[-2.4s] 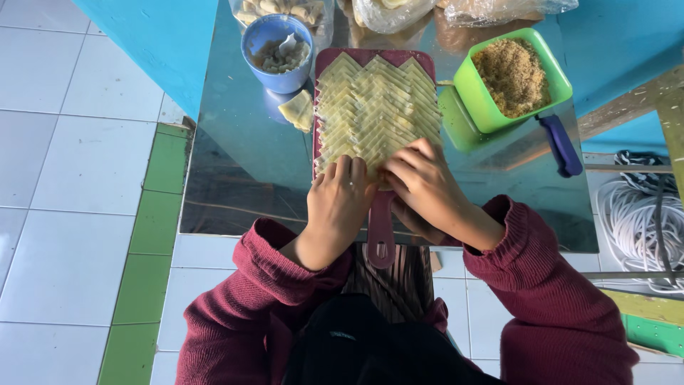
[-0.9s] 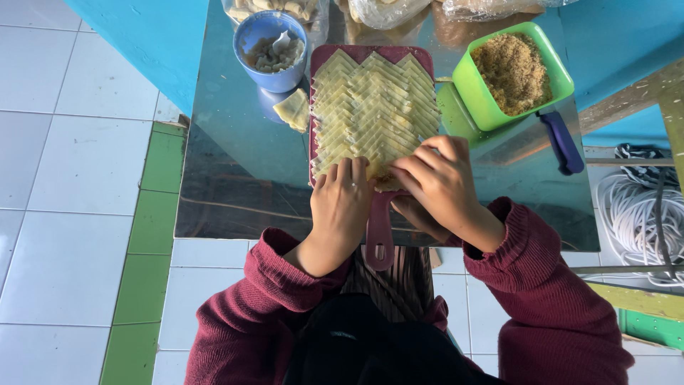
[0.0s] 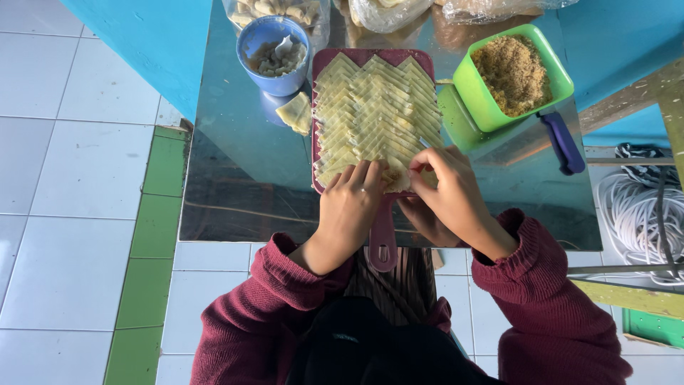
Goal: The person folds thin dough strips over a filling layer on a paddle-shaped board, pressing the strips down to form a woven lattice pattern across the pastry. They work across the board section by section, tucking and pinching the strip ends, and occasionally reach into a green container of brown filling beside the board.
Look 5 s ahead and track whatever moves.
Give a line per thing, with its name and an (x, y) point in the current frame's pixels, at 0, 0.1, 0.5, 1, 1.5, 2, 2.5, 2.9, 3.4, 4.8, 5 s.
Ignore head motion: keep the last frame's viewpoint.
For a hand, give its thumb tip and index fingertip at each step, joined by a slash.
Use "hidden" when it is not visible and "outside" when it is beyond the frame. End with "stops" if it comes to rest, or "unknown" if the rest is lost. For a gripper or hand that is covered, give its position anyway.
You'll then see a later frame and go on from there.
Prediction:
small rolled pastry wrapper: (391, 179) (391, 179) (388, 182) (384, 184) (384, 177) (386, 171) (385, 173) (386, 166) (385, 165) (404, 122) (399, 112)
left hand: (384, 185)/(379, 168) (384, 184)/(381, 167) (387, 185)/(381, 165) (371, 193)/(380, 172) (378, 171)/(373, 163) (381, 169)/(379, 164) (380, 179)/(378, 168) (382, 167)/(377, 159) (376, 178)/(378, 162) (370, 169)/(405, 137) (367, 174)/(399, 139)
right hand: (413, 175)/(416, 165) (409, 178)/(410, 167) (404, 194)/(397, 180) (396, 204)/(392, 181) (389, 186)/(396, 176) (393, 177)/(395, 167) (394, 181)/(396, 171) (395, 169)/(396, 165) (395, 189)/(393, 164) (415, 119)/(403, 117) (409, 113)/(407, 112)

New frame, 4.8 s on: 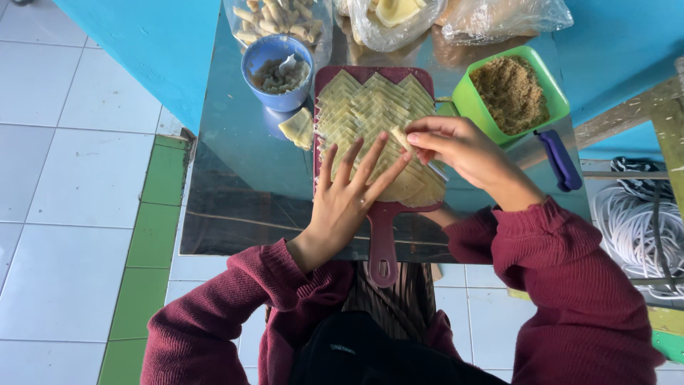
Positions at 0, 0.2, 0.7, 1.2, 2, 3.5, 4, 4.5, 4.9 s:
small rolled pastry wrapper: (403, 139) (398, 129) (491, 165) stops
small rolled pastry wrapper: hidden hidden hidden hidden hidden (395, 184) (378, 186) stops
left hand: (369, 185)/(405, 155) (366, 189)/(398, 156) (373, 175)/(380, 147) (345, 139)/(352, 123) (349, 56)/(347, 49) (373, 155)/(391, 144) (369, 192)/(358, 183) (382, 197)/(359, 180) (374, 194)/(355, 182)
right hand: (414, 136)/(402, 134) (408, 130)/(406, 128) (413, 22)/outside (497, 117)/(497, 106) (497, 121)/(497, 113) (497, 105)/(499, 107) (387, 189)/(386, 180) (393, 193)/(383, 181) (397, 194)/(389, 182)

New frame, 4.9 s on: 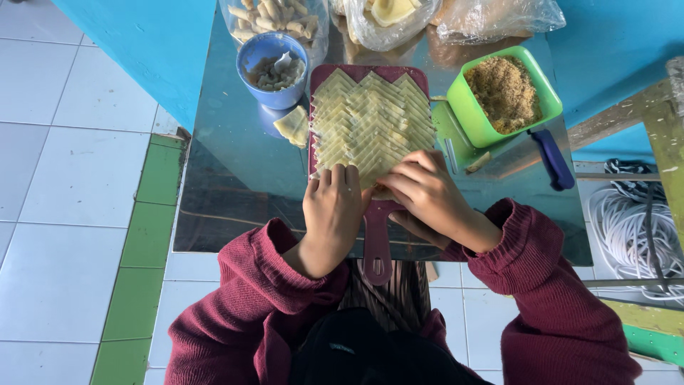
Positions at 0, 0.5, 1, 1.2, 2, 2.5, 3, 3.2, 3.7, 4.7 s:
small rolled pastry wrapper: (375, 187) (384, 189) (395, 189) (396, 187) (381, 191) (381, 186) (385, 180) (386, 183) (386, 177) (383, 172)
left hand: (369, 192)/(350, 180) (368, 188)/(366, 178) (376, 193)/(379, 175) (383, 190)/(383, 175) (369, 203)/(374, 186) (377, 178)/(369, 171) (380, 177)/(380, 172) (373, 189)/(384, 174) (380, 180)/(377, 174) (379, 174)/(376, 164)
right hand: (391, 192)/(383, 179) (398, 182)/(403, 176) (417, 184)/(420, 177) (413, 183)/(417, 175) (396, 212)/(389, 185) (393, 189)/(391, 179) (395, 185)/(395, 177) (397, 194)/(396, 183) (396, 182)/(397, 174) (394, 185)/(389, 170)

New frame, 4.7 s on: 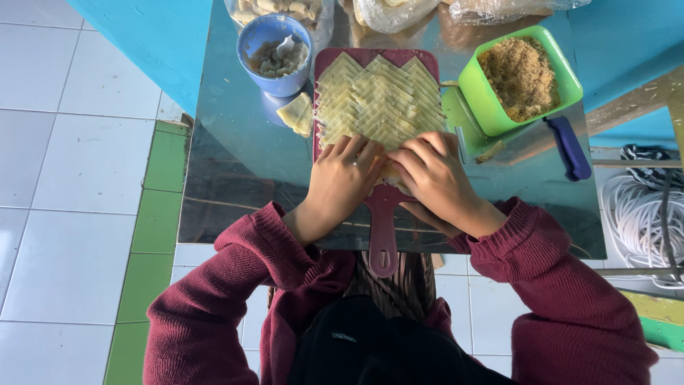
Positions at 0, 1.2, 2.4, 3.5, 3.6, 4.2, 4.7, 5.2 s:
small rolled pastry wrapper: (386, 158) (457, 136) (477, 129) stops
left hand: (381, 161)/(378, 151) (371, 157)/(371, 136) (377, 170)/(363, 157) (375, 162)/(372, 151) (372, 161)/(372, 153) (385, 161)/(379, 155) (383, 164)/(385, 140) (390, 165)/(390, 142)
right hand: (397, 171)/(392, 156) (480, 128)/(475, 114) (386, 168)/(384, 158) (416, 162)/(423, 156) (415, 161)/(422, 157) (411, 161)/(418, 150) (409, 161)/(413, 151) (410, 165)/(407, 158)

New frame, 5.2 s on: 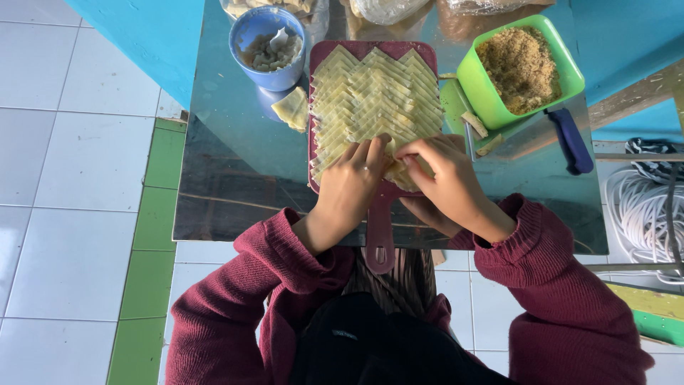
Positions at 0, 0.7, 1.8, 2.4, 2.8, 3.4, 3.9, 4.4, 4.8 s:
small rolled pastry wrapper: (392, 160) (385, 159) (384, 152) (386, 155) (387, 147) (388, 137) (379, 129) (423, 132) (461, 140)
left hand: (386, 162)/(385, 138) (381, 173)/(378, 161) (384, 158)/(373, 150) (380, 159)/(377, 151) (378, 151)/(377, 140) (373, 150)/(377, 134) (367, 143)/(369, 119) (367, 147)/(367, 133) (368, 149)/(366, 136)
right hand: (406, 161)/(403, 154) (393, 199)/(393, 161) (393, 158)/(392, 147) (394, 164)/(393, 154) (396, 152)/(396, 144) (395, 144)/(396, 137) (387, 135)/(385, 123) (431, 135)/(429, 120) (490, 112)/(500, 102)

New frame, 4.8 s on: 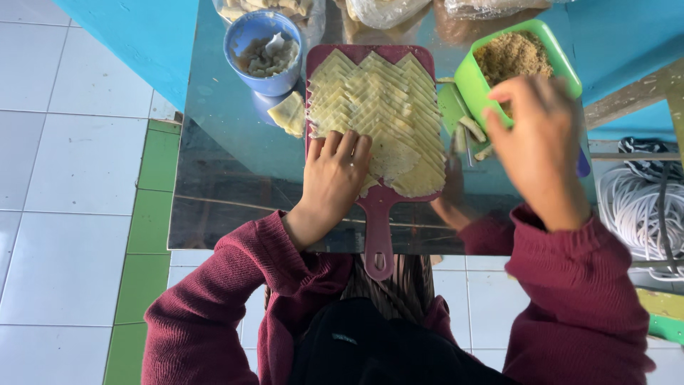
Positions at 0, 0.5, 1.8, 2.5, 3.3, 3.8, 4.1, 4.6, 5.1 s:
left hand: (366, 155)/(363, 141) (365, 154)/(361, 144) (380, 161)/(355, 145) (374, 157)/(374, 144) (383, 164)/(379, 147) (373, 173)/(376, 160) (369, 164)/(371, 155) (375, 158)/(372, 151) (374, 159)/(374, 152)
right hand: (489, 118)/(499, 108) (521, 103)/(521, 104) (390, 161)/(384, 149) (412, 160)/(420, 151) (405, 167)/(394, 159) (404, 174)/(389, 163) (387, 179)/(392, 160) (395, 159)/(394, 152) (392, 160)/(393, 152)

